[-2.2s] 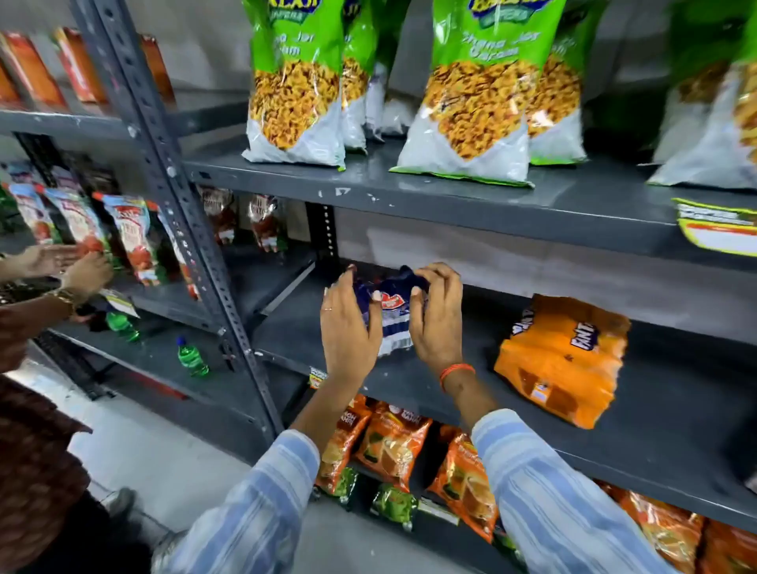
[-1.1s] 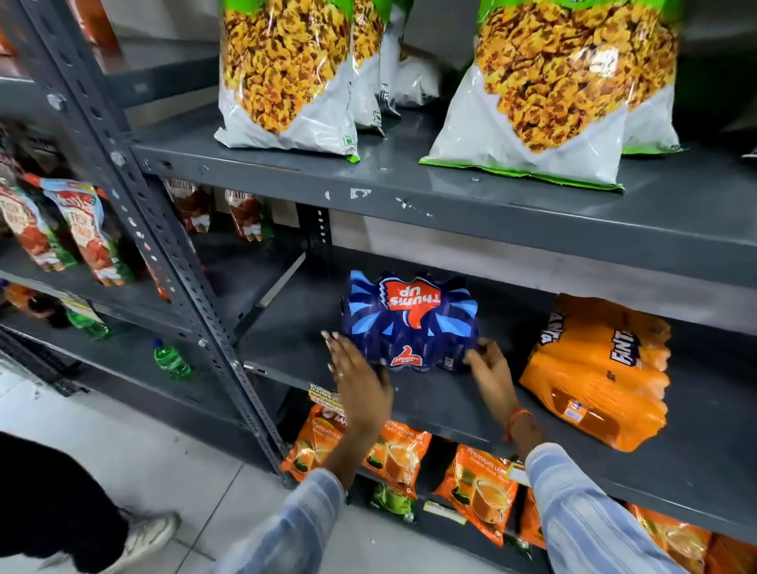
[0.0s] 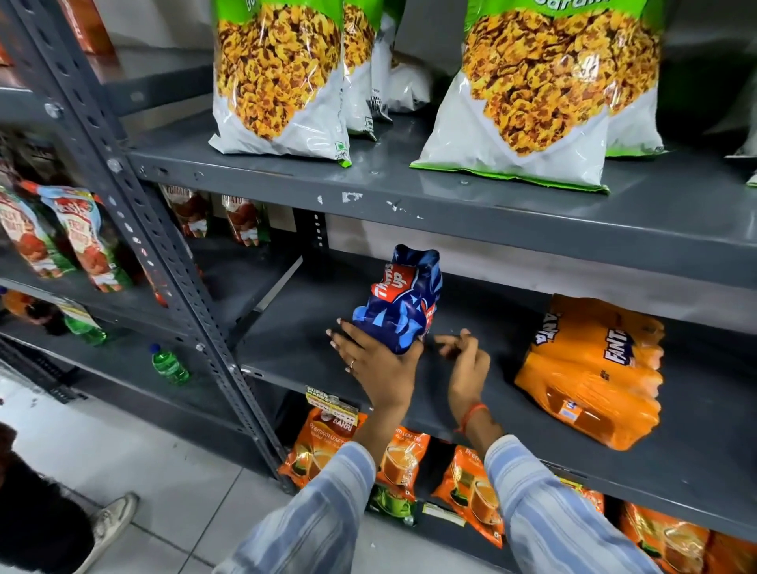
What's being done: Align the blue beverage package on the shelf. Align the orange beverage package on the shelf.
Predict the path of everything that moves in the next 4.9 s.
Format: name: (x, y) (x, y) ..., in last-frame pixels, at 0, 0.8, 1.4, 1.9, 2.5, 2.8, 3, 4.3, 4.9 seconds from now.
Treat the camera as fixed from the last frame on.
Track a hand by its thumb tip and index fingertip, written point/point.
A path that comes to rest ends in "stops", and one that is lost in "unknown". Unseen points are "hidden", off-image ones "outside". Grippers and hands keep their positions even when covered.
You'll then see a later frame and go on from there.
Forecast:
blue Thums Up multipack: (400, 302) (407, 340) (397, 341) stops
orange Fanta multipack: (593, 369) (593, 369) (593, 369) (584, 364) (617, 360) (634, 371) (603, 363) (632, 375) (592, 389)
left hand: (433, 336)/(350, 322) (366, 343)/(354, 321) (500, 363)/(447, 306) (630, 374)/(545, 374) (653, 397)/(565, 339) (644, 405)/(582, 342) (680, 425)/(589, 383) (679, 411)/(554, 362) (599, 411)/(528, 349)
right hand: (463, 333)/(434, 342) (480, 313)/(449, 321) (534, 321)/(530, 308) (618, 351)/(639, 333) (685, 361)/(673, 351) (714, 392)/(693, 377) (700, 375)/(657, 381) (718, 382)/(692, 372) (680, 364)/(632, 369)

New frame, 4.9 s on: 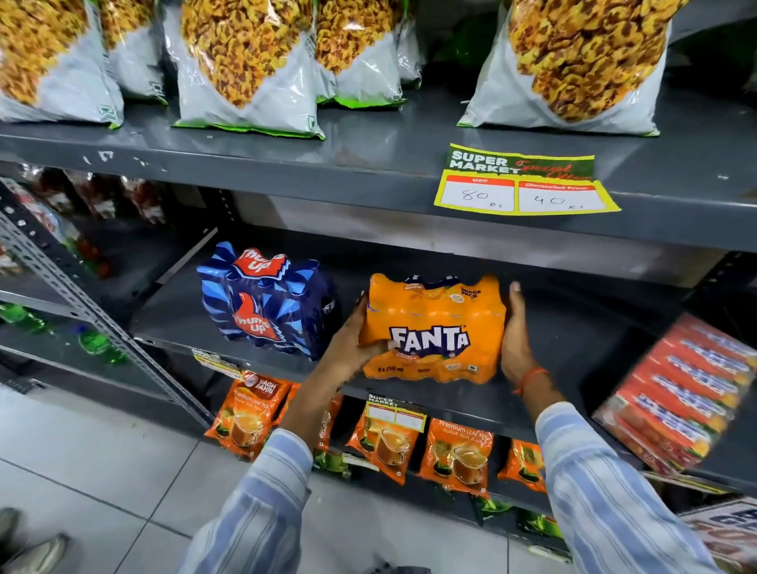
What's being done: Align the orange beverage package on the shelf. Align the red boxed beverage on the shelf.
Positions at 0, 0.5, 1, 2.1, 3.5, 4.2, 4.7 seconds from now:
red Maaza carton pack: (679, 394) (679, 394) (679, 394) (650, 373) (636, 379) stops
left hand: (406, 344)/(369, 297) (393, 344)/(365, 299) (635, 393)/(562, 345) (727, 450)/(607, 387) (603, 401)/(544, 364) (586, 399)/(567, 371) (629, 412)/(567, 369)
right hand: (505, 302)/(478, 312) (515, 308)/(485, 307) (630, 351)/(639, 333) (741, 365)/(718, 365) (701, 386)/(710, 382) (753, 377)/(724, 378) (709, 370)/(705, 390)

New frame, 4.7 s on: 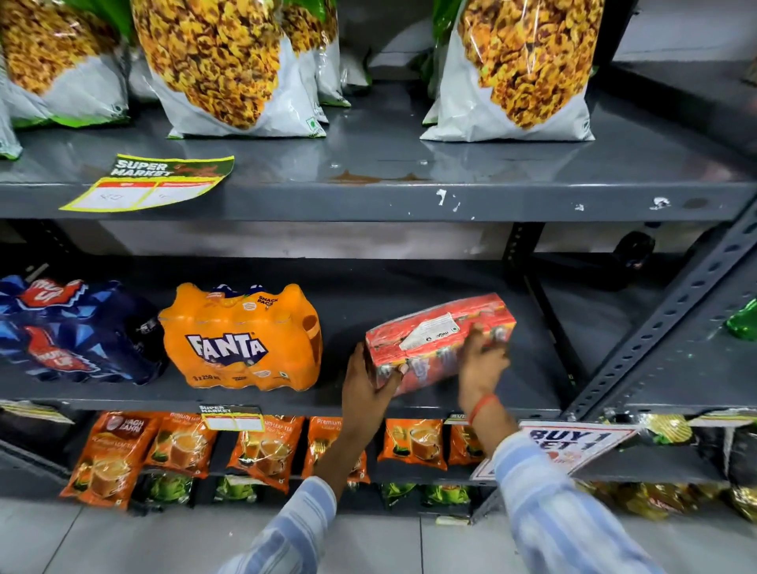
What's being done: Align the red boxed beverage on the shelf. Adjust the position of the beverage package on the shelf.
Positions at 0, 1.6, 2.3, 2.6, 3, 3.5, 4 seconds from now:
red Maaza carton pack: (438, 342) (422, 343) (410, 349) (408, 348) (426, 347) (462, 351) (462, 351)
left hand: (406, 369)/(371, 343) (453, 389)/(442, 364) (373, 359)/(353, 346) (373, 359)/(354, 347) (389, 357)/(367, 350) (266, 335)/(207, 311) (205, 338)/(176, 311)
right hand: (468, 321)/(481, 339) (440, 306)/(432, 292) (476, 335)/(477, 333) (482, 333)/(484, 330) (498, 335)/(499, 333) (325, 325)/(354, 297) (265, 322)/(295, 307)

